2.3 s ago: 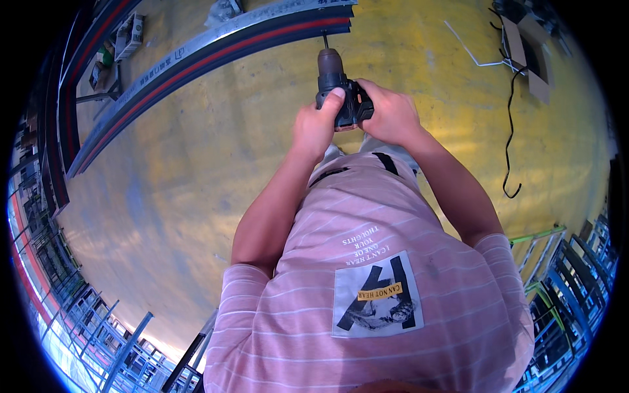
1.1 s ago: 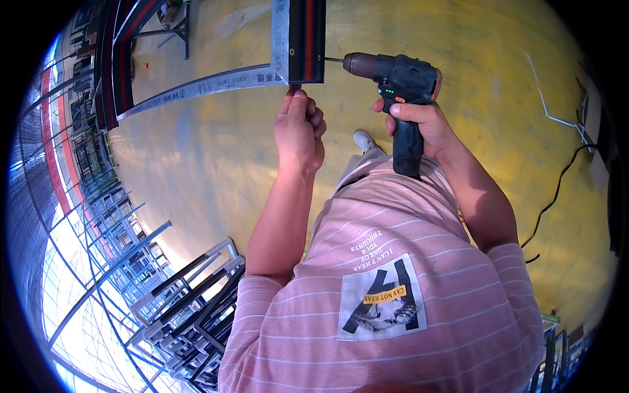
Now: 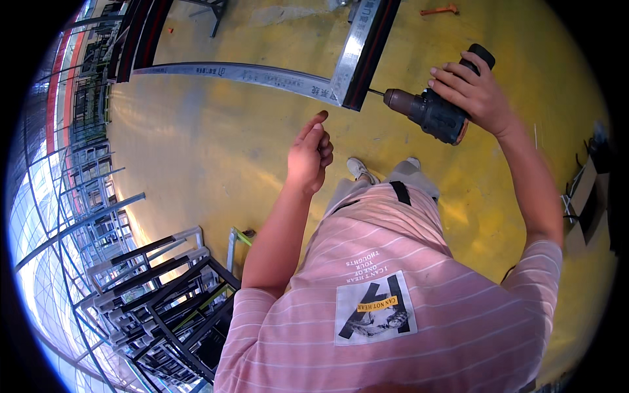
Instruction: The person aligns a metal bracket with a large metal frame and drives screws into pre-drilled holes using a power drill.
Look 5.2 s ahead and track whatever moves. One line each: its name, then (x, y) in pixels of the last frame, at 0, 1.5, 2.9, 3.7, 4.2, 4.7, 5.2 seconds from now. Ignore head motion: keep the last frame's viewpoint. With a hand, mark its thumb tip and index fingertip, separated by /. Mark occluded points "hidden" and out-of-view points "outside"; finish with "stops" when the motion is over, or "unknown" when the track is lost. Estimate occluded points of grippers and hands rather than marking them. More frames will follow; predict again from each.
dark cordless power drill: (435, 112) (200, 140) (144, 108) (145, 113) (150, 109) (159, 101) (155, 103)
handful of small metal screws: hidden (188, 161) (144, 78) (143, 83) (149, 79) (154, 76) (148, 74)
left hand: (318, 129)/(326, 126) (182, 151)/(187, 148) (145, 75)/(149, 78) (145, 79)/(148, 80) (149, 84)/(153, 82) (156, 74)/(161, 77) (150, 70)/(152, 72)
right hand: (452, 95)/(437, 84) (203, 150)/(202, 136) (141, 106)/(147, 104) (140, 112)/(148, 107) (146, 113)/(151, 110) (154, 100)/(157, 99) (150, 102)/(154, 101)

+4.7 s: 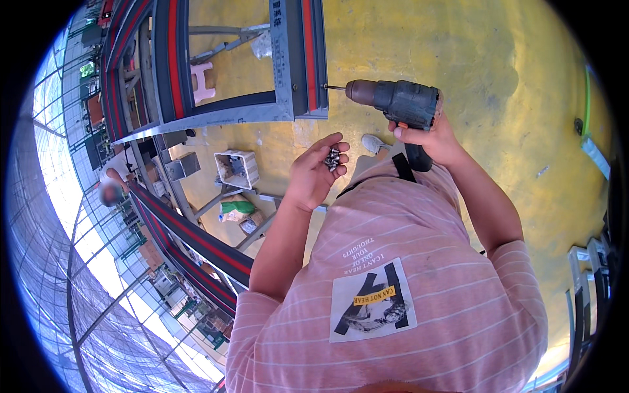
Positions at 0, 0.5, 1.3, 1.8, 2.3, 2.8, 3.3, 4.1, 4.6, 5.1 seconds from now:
dark cordless power drill: (403, 103) (406, 96) (443, 133) (312, 188) (296, 163) (298, 169) (304, 168) (327, 189) (352, 91) (358, 177)
handful of small metal screws: (332, 159) (319, 170) (268, 95) (262, 85) (259, 78) (267, 68) (265, 71) hidden hidden hidden
left hand: (326, 144)/(339, 138) (307, 154)/(317, 153) (274, 49)/(300, 50) (248, 90)/(263, 94) (294, 80)/(299, 80) (298, 63)/(304, 66) (297, 69)/(292, 68) (296, 76)/(291, 76) (301, 78)/(299, 75) (294, 83)/(290, 81)
right hand: (398, 131)/(397, 117) (402, 127)/(400, 114) (414, 160)/(416, 137) (306, 177)/(320, 165) (277, 162)/(291, 157) (271, 165)/(284, 159) (275, 168)/(288, 161) (304, 180)/(323, 173) (329, 121)/(342, 102) (331, 179)/(360, 156)

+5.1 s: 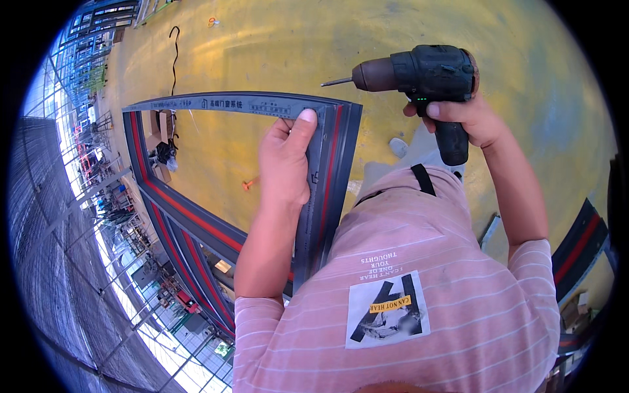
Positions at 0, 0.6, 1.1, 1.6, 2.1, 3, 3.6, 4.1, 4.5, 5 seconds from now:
dark cordless power drill: (430, 76) (364, 38) (338, 33) (337, 24) (353, 12) (415, 157) (414, 150) (414, 148) (410, 153) (411, 157)
handful of small metal screws: hidden (305, 153) (307, 153) (308, 154) (306, 131) hidden hidden hidden hidden hidden
left hand: (309, 111)/(311, 121) (328, 139)/(325, 137) (329, 135)/(326, 138) (331, 133)/(328, 140) (327, 112)/(329, 124) (304, 104)/(299, 115) (297, 104)/(304, 105) (302, 105)/(298, 112) (300, 105)/(297, 115) (302, 104)/(300, 118)
right hand: (430, 106)/(410, 74) (395, 42)/(362, 47) (370, 27)/(348, 40) (366, 19)/(339, 33) outside/(362, 9) (405, 186)/(399, 159) (418, 175)/(413, 149) (409, 180)/(405, 158) (406, 182)/(401, 154) (404, 186)/(401, 162)

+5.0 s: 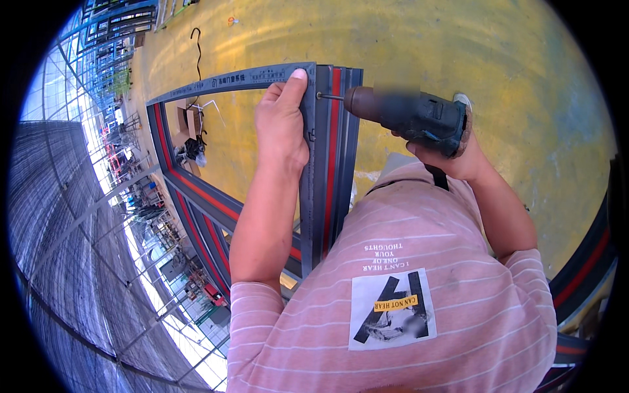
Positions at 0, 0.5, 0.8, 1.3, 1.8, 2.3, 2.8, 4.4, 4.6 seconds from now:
dark cordless power drill: (418, 118) (418, 118) (417, 117) (415, 116) (417, 118) (467, 70) (392, 16) (369, 12) (359, 11)
handful of small metal screws: hidden hidden hidden hidden hidden (289, 95) (316, 105) (322, 123) (323, 123)
left hand: (299, 70)/(300, 84) (296, 72)/(301, 82) (295, 73)/(302, 82) (294, 71)/(310, 74) (297, 71)/(308, 76) (309, 73)/(308, 85) (343, 77)/(337, 88) (355, 94)/(338, 114) (356, 95)/(339, 116)
right hand: (414, 150)/(408, 123) (412, 153)/(405, 124) (414, 150)/(406, 123) (415, 148)/(407, 122) (417, 150)/(410, 122) (460, 102)/(446, 74) (420, 15)/(393, 18) outside/(355, 8) outside/(353, 12)

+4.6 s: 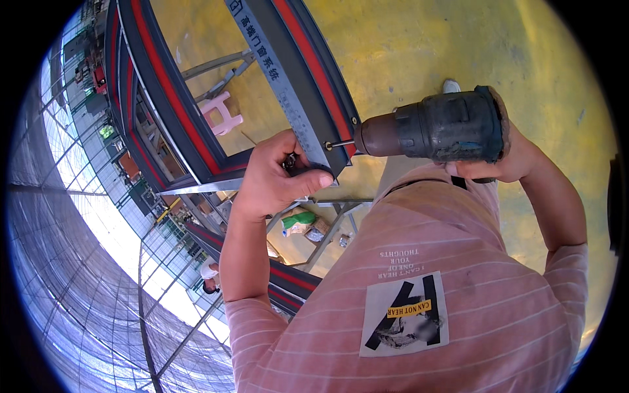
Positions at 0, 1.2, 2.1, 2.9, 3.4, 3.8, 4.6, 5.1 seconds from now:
dark cordless power drill: (437, 128) (488, 136) (349, 192) (355, 191) (367, 169) (367, 200) (440, 142) (444, 121)
handful of small metal screws: (292, 162) (300, 142) hidden hidden hidden hidden (294, 147) (296, 152)
left hand: (330, 180)/(308, 162) (330, 148)/(328, 142) (323, 112)/(318, 106) (336, 103)/(345, 112) (346, 105)/(344, 117) (332, 110)/(339, 116) (328, 156)/(326, 136) (334, 164)/(328, 145)
right hand: (454, 175)/(441, 106) (453, 162)/(456, 117) (321, 196)/(341, 180) (335, 196)/(352, 190) (366, 190)/(384, 178) (366, 207)/(384, 194) (437, 181)/(429, 138) (465, 164)/(441, 98)

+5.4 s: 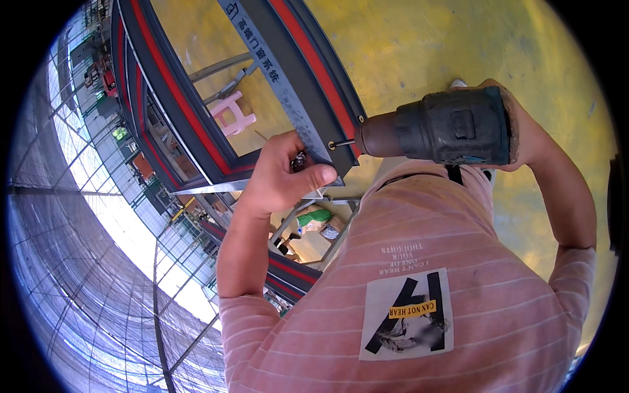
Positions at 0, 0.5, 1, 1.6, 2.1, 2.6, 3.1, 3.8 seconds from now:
dark cordless power drill: (444, 127) (441, 115) (497, 153) (366, 185) (363, 190) (370, 195) (363, 190) (357, 198)
left hand: (335, 171)/(328, 157) (329, 166)/(321, 152) (328, 164)/(314, 148) (322, 139)/(319, 129) (321, 123)/(331, 120) (323, 117)/(336, 113) (320, 121)/(329, 119) (321, 122)/(329, 117)
right hand: (468, 166)/(449, 95) (462, 163)/(447, 89) (473, 189)/(472, 148) (344, 194)/(353, 187) (339, 195)/(351, 184) (348, 203)/(366, 192) (345, 198)/(362, 189) (342, 204)/(370, 186)

